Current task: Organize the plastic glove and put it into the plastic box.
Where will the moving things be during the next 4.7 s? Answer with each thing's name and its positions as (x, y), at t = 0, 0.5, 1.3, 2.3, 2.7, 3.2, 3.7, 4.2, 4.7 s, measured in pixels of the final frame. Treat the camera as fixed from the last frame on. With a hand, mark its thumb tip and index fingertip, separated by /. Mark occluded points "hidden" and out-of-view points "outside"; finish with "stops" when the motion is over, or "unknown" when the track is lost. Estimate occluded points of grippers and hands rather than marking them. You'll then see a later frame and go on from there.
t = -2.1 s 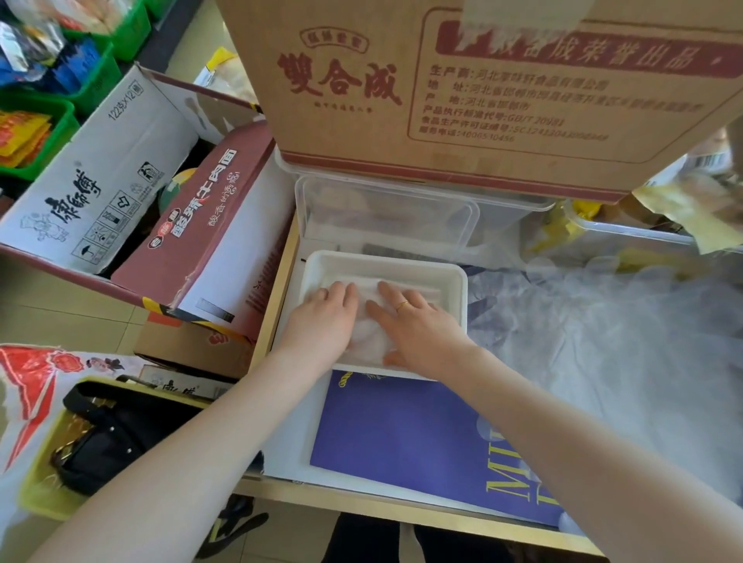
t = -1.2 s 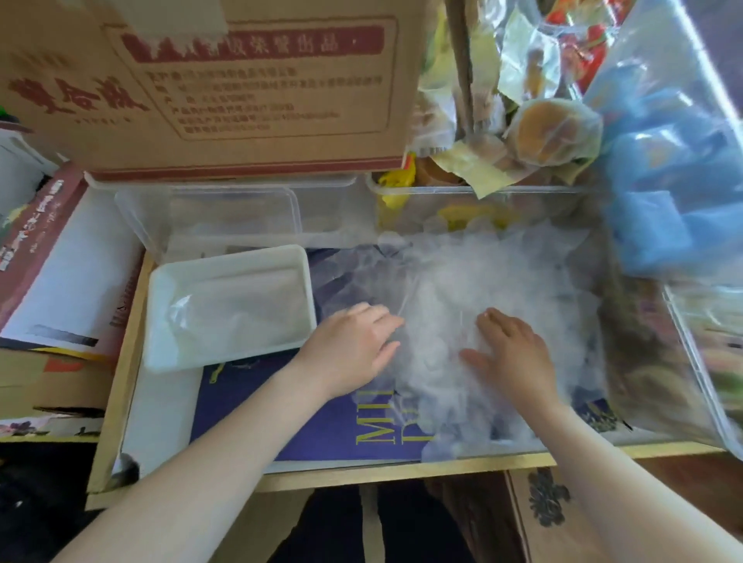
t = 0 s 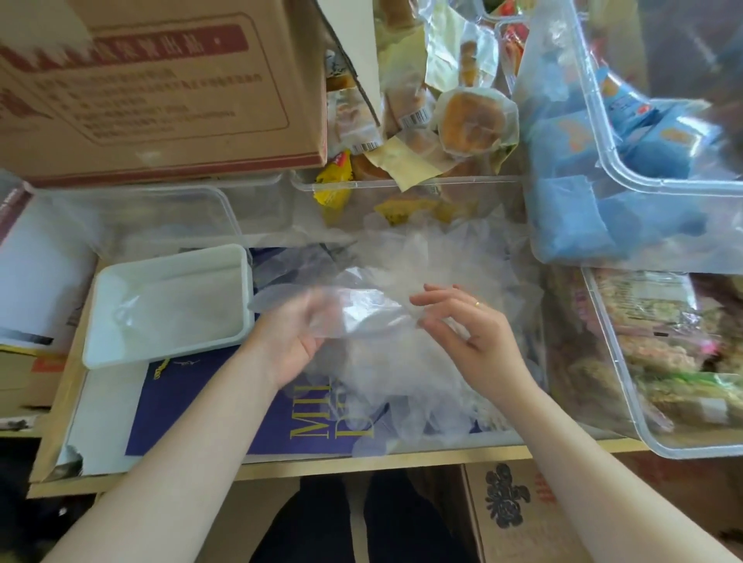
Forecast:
clear plastic glove: (348, 313) (356, 326) (231, 380) (255, 359) (237, 330) (222, 202) (236, 292) (265, 295) (283, 298)
clear plastic glove: hidden hidden hidden hidden (352, 337) (271, 316) hidden hidden hidden
left hand: (331, 290)/(342, 287) (329, 290)/(341, 282) (210, 320)/(210, 339) (268, 304)/(276, 316) (235, 281)/(246, 288) (187, 172)/(179, 175) (231, 226)/(259, 228) (210, 253)/(238, 268) (204, 271)/(214, 290)
right hand: (423, 315)/(419, 321) (380, 311)/(368, 316) (327, 289)/(340, 264) (408, 282)/(446, 260) (372, 313)/(372, 311) (259, 277)/(251, 276) (262, 233)/(258, 227) (289, 229)/(305, 229) (342, 235)/(342, 227)

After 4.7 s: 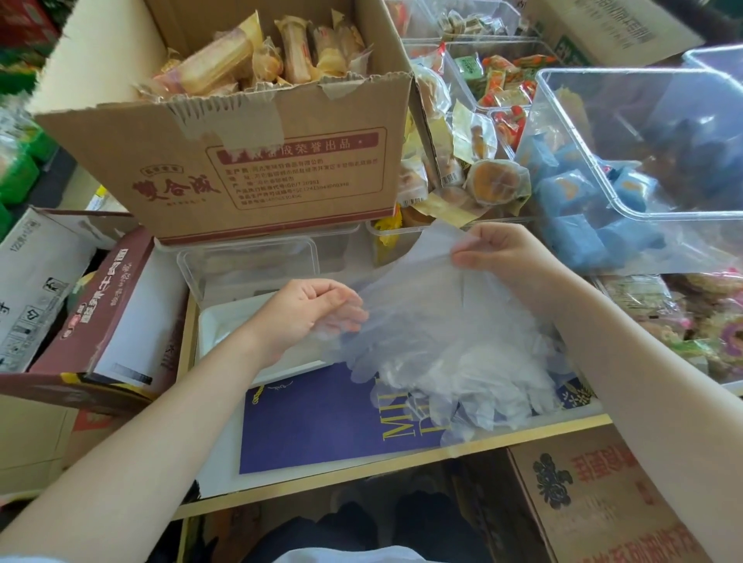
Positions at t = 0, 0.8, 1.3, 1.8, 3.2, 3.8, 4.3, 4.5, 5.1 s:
clear plastic glove: (412, 308) (382, 277) (392, 325) (377, 339) (371, 325) (374, 333) (364, 336) (360, 343) (373, 361)
left hand: (350, 294)/(361, 306) (324, 244)/(343, 238) (378, 291)/(396, 277) (387, 288)/(403, 279) (322, 293)/(328, 310) (373, 291)/(374, 297) (344, 294)/(354, 299) (346, 299)/(355, 304) (344, 297)/(344, 309)
right hand: (449, 260)/(451, 255) (476, 258)/(469, 295) (415, 269)/(411, 277) (412, 271)/(411, 273) (415, 265)/(416, 272) (384, 282)/(390, 287) (436, 271)/(434, 291) (407, 308)/(403, 317) (446, 340)/(458, 311)

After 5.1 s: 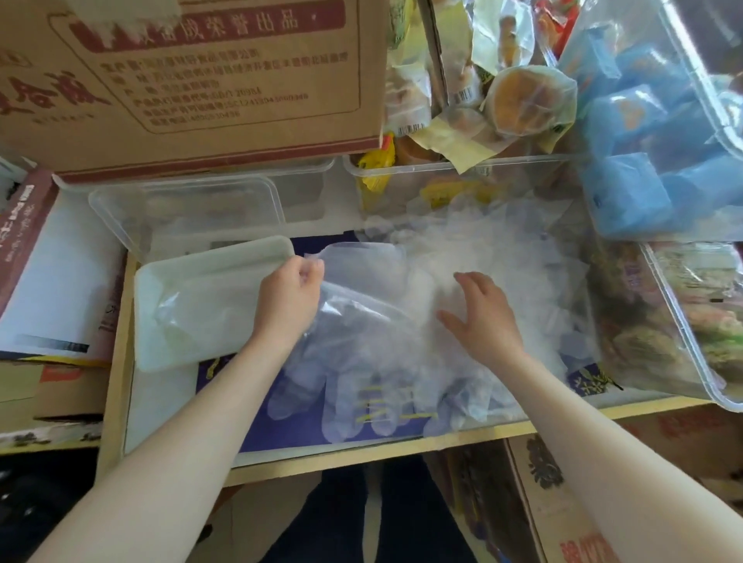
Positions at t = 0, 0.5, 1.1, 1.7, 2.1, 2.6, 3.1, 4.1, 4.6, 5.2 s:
clear plastic glove: (348, 337) (373, 369) (488, 381) (437, 372) (443, 369) (380, 350) (466, 338) (481, 297) (452, 276) (446, 294)
clear plastic glove: (430, 290) (421, 278) (442, 262) (399, 279) (414, 257) (485, 266) hidden hidden hidden hidden
left hand: (313, 258)/(315, 272) (376, 295)/(385, 302) (470, 312)/(486, 302) (411, 304)/(429, 293) (419, 307)/(442, 291) (329, 276)/(347, 273) (403, 204)/(428, 199) (438, 276)/(440, 281) (384, 223)/(401, 232) (416, 241)/(435, 255)
right hand: (440, 311)/(459, 275) (449, 286)/(448, 289) (497, 248)/(502, 258) (496, 287)/(495, 285) (470, 293)/(472, 296) (547, 212)/(526, 207) (492, 252)/(505, 248) (500, 194)/(518, 192) (531, 173)/(540, 185) (490, 222)/(482, 209)

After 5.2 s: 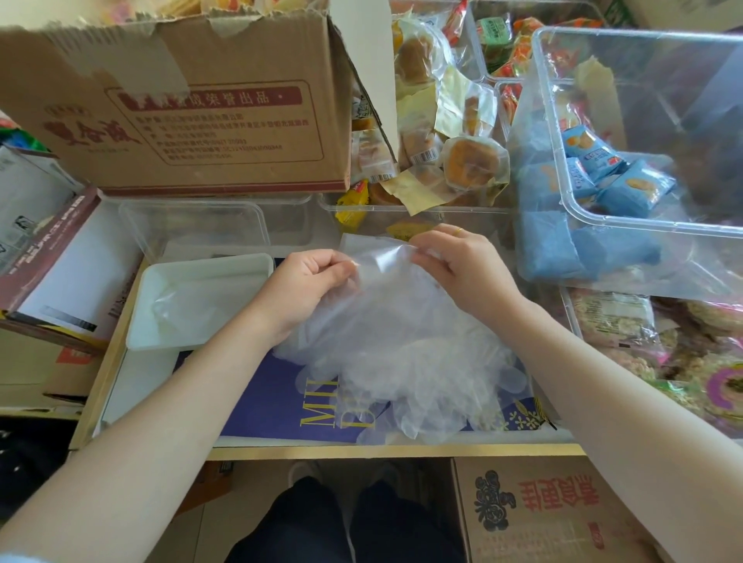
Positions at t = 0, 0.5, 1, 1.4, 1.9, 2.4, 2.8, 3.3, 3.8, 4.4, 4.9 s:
clear plastic glove: (371, 308) (328, 262) (385, 308) (395, 318) (382, 338) (365, 336) (355, 334) (351, 330) (345, 331) (339, 323) (339, 311)
left hand: (351, 262)/(362, 273) (273, 228)/(291, 248) (370, 259)/(388, 270) (381, 272)/(395, 278) (356, 289)/(367, 293) (345, 298)/(357, 291) (344, 274)/(352, 274) (353, 270)/(360, 271) (293, 323)/(314, 322) (331, 282)/(333, 280) (327, 258)/(330, 260)
right hand: (412, 253)/(411, 242) (466, 280)/(462, 302) (421, 242)/(398, 270) (442, 249)/(427, 265) (427, 285)/(430, 278) (393, 284)/(394, 271) (386, 284)/(395, 292) (355, 274)/(373, 274) (362, 272)/(368, 285) (387, 295)/(387, 300) (400, 312)/(393, 320)

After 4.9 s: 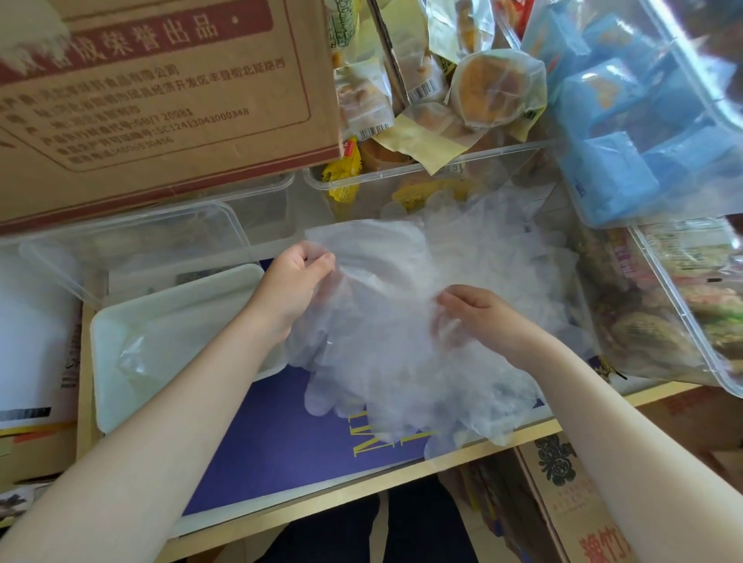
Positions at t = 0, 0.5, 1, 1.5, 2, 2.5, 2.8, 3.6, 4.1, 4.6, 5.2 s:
clear plastic glove: (366, 313) (360, 313) (373, 300) (382, 294) (382, 298) (390, 309) (401, 303) (412, 343) (375, 374) (334, 386) (373, 395)
clear plastic glove: hidden hidden hidden hidden hidden hidden hidden hidden (480, 312) (419, 315) (442, 275)
left hand: (332, 252)/(338, 254) (335, 242)/(345, 243) (338, 250)/(350, 245) (333, 238)/(350, 238) (331, 244)/(347, 242) (343, 273)/(357, 264) (345, 257)/(351, 250) (366, 283)/(338, 237) (316, 307)/(322, 314) (302, 320)/(286, 306) (381, 333)/(387, 316)
right hand: (438, 297)/(431, 308) (408, 295)/(417, 299) (427, 265)/(425, 255) (431, 255)/(449, 249) (416, 248)/(416, 247) (419, 250)/(429, 242) (423, 265)/(408, 256) (463, 314)/(438, 318) (434, 388)/(424, 377) (431, 318)/(436, 310) (473, 233)/(478, 244)

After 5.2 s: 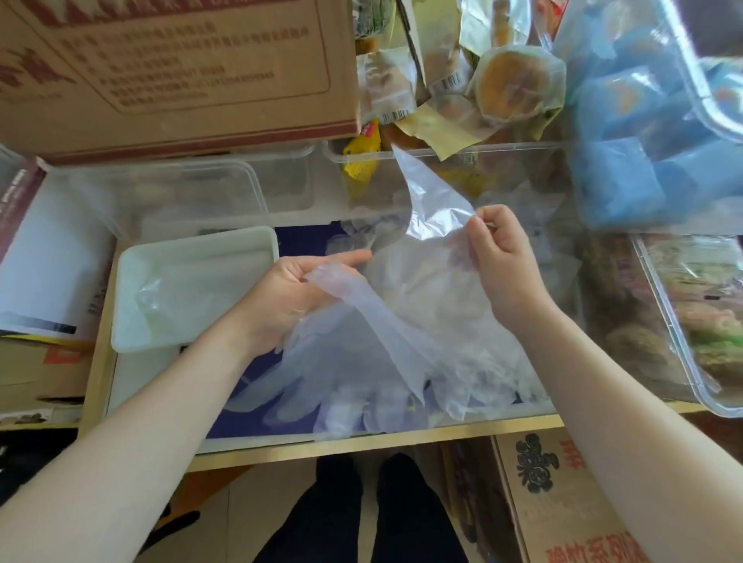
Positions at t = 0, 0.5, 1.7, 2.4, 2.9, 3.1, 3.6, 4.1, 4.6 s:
clear plastic glove: (348, 348) (342, 338) (303, 279) (341, 307) (346, 294) (349, 275) (377, 275) (387, 273) (357, 256)
clear plastic glove: (435, 255) (396, 243) (434, 273) hidden hidden hidden hidden hidden hidden
left hand: (364, 293)/(373, 279) (370, 263)/(384, 264) (277, 213)/(282, 227) (341, 239)/(364, 256) (323, 237)/(350, 238) (307, 222)/(335, 227) (305, 272)/(312, 272) (356, 250)/(354, 247) (303, 207)/(309, 213)
right hand: (471, 219)/(472, 228) (421, 253)/(424, 254) (487, 222)/(494, 255) (348, 231)/(336, 281) (369, 239)/(376, 250) (385, 231)/(431, 196) (417, 248)/(410, 252) (428, 274)/(413, 253) (419, 288)/(411, 270)

